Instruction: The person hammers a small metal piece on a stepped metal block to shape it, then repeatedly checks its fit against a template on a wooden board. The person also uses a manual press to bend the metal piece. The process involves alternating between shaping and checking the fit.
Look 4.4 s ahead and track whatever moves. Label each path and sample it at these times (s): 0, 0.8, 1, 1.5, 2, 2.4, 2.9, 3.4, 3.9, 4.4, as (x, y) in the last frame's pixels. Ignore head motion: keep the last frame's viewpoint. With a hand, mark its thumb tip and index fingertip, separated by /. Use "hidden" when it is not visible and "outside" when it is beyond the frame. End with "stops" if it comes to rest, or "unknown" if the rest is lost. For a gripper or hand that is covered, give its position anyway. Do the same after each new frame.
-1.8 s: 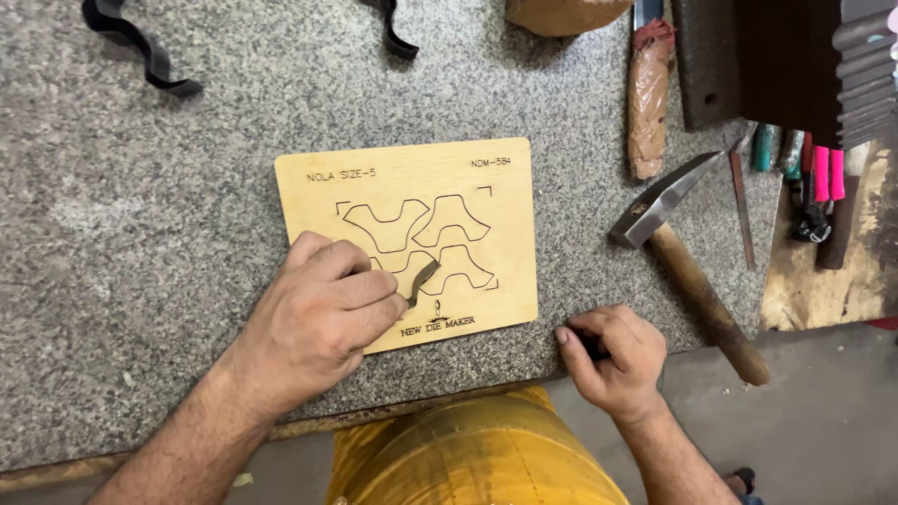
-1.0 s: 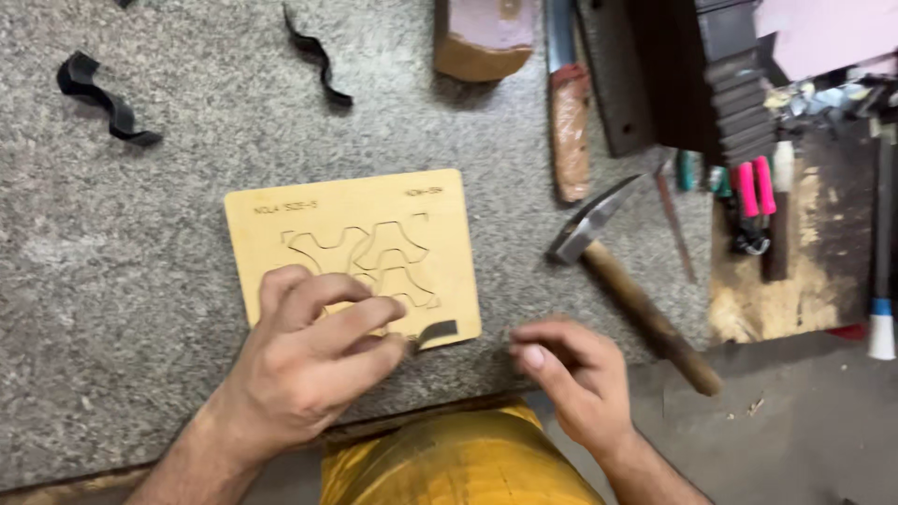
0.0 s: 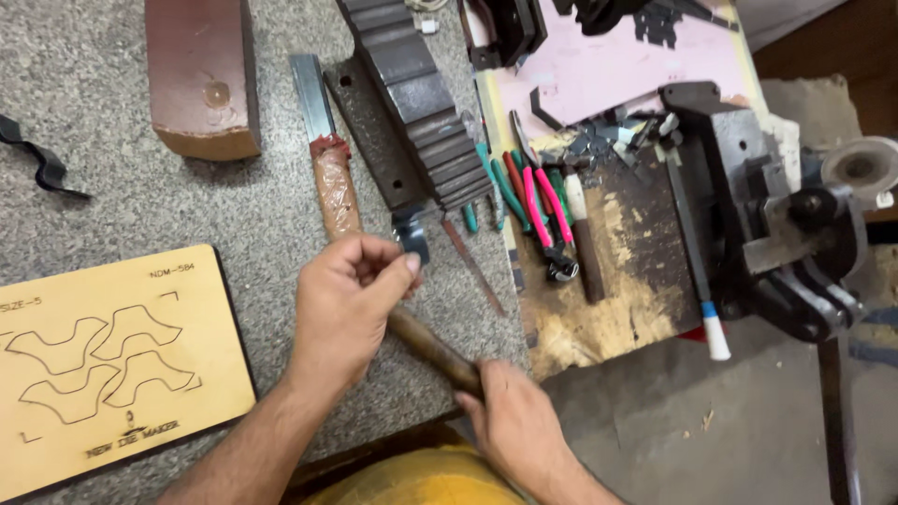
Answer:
small curved steel strip: (411, 237) (460, 184) (457, 182) (461, 183) (463, 185) (457, 176) (455, 179) (330, 237) (30, 425) (65, 406)
wooden-handled hammer: (421, 338) (589, 293) (574, 283) (591, 302) (591, 304) (542, 288) (530, 283) (461, 349) (415, 328) (440, 331)
left hand: (413, 262)/(409, 264) (460, 202)/(430, 203) (459, 201)/(426, 202) (461, 202)/(427, 203) (463, 206)/(429, 208) (459, 201)/(427, 202) (456, 207)/(426, 208) (335, 278)/(286, 260) (60, 469)/outside (32, 454)/(42, 406)
right hand: (463, 398)/(480, 365) (590, 398)/(619, 338) (580, 379)/(609, 320) (584, 373)/(587, 323) (589, 380)/(596, 334) (545, 342)/(550, 309) (504, 330)/(508, 308) (503, 350)/(507, 336) (453, 369)/(452, 341) (185, 451)/(177, 427)

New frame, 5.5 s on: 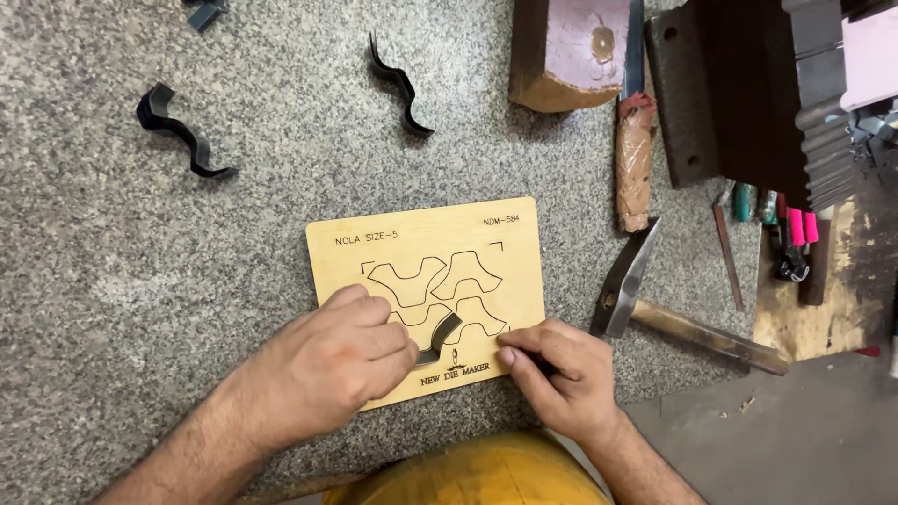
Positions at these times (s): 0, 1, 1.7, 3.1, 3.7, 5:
small curved steel strip: (439, 338) (433, 328) (443, 327) (441, 331) (692, 281) (824, 199)
wooden-handled hammer: (676, 325) (676, 325) (676, 325) (661, 315) (806, 400) (785, 324)
left hand: (402, 369)/(410, 356) (391, 370)/(388, 368) (396, 371)/(413, 347) (438, 382)/(431, 339) (693, 333)/(682, 314) (840, 235)/(818, 237)
right hand: (507, 348)/(506, 335) (498, 345)/(500, 331) (484, 322)/(464, 304) (689, 349)/(720, 310) (767, 432)/(757, 411) (806, 393)/(830, 354)

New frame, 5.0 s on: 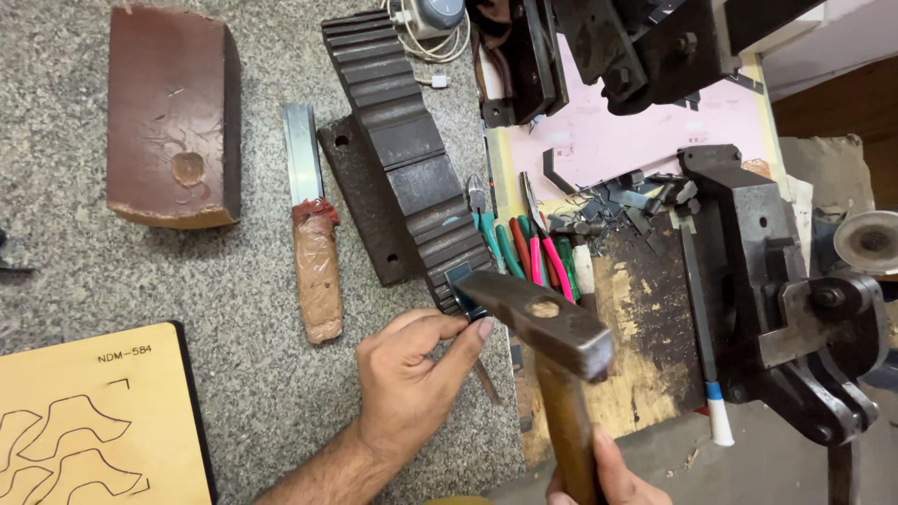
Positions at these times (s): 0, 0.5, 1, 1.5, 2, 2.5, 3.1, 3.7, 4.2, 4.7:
small curved steel strip: (464, 293) (467, 302) (467, 309) (470, 313) (466, 307) (425, 352) outside outside outside outside
wooden-handled hammer: (564, 400) (560, 403) (566, 407) (575, 415) (569, 406) (577, 449) (445, 439) (446, 446) stops
left hand: (481, 331)/(469, 333) (484, 338)/(470, 340) (483, 344)/(470, 345) (486, 347)/(474, 350) (484, 340)/(472, 343) (430, 398)/(418, 383) outside outside outside outside
right hand: (573, 486)/(600, 431) (585, 468)/(585, 426) (583, 466)/(579, 430) (580, 463)/(574, 434) (579, 464)/(570, 442) (559, 461)/(559, 458) (464, 488)/(463, 458) outside outside outside

